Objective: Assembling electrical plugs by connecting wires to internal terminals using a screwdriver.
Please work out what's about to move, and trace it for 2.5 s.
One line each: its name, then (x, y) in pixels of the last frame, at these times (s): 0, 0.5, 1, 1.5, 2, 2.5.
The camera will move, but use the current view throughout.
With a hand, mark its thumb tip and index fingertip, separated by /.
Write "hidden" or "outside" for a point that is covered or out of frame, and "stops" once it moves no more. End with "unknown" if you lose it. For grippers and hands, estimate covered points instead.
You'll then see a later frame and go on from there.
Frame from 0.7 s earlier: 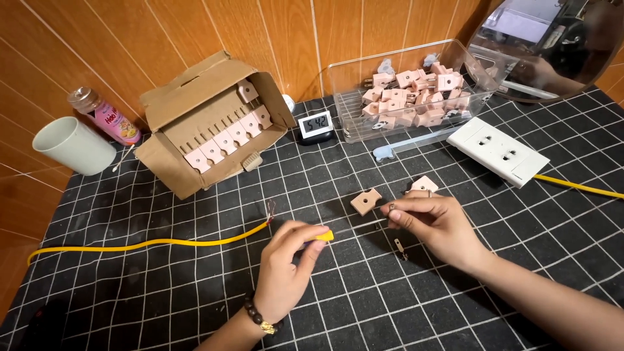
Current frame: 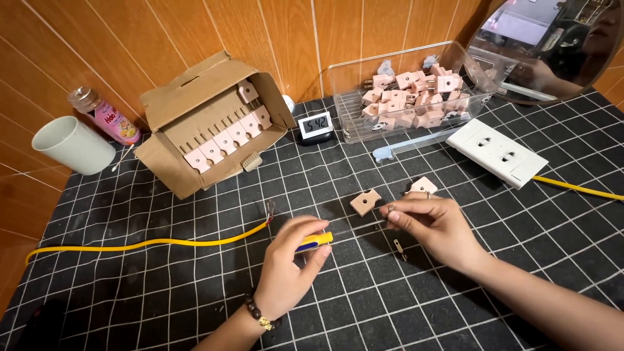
yellow and blue screwdriver: (326, 238) (326, 238) (326, 242) (326, 242) (311, 227) (308, 233)
small metal plug pin: (384, 219) (384, 220) (384, 220) (383, 219) (386, 215) (375, 231)
left hand: (321, 243)/(327, 227) (323, 243)/(328, 227) (317, 240)/(327, 233) (324, 243)/(330, 234) (309, 231)/(311, 217) (311, 237)/(311, 217)
right hand: (391, 220)/(380, 210) (390, 219)/(380, 210) (389, 220)/(378, 211) (388, 220)/(377, 212) (391, 218)/(381, 207) (378, 236)/(371, 228)

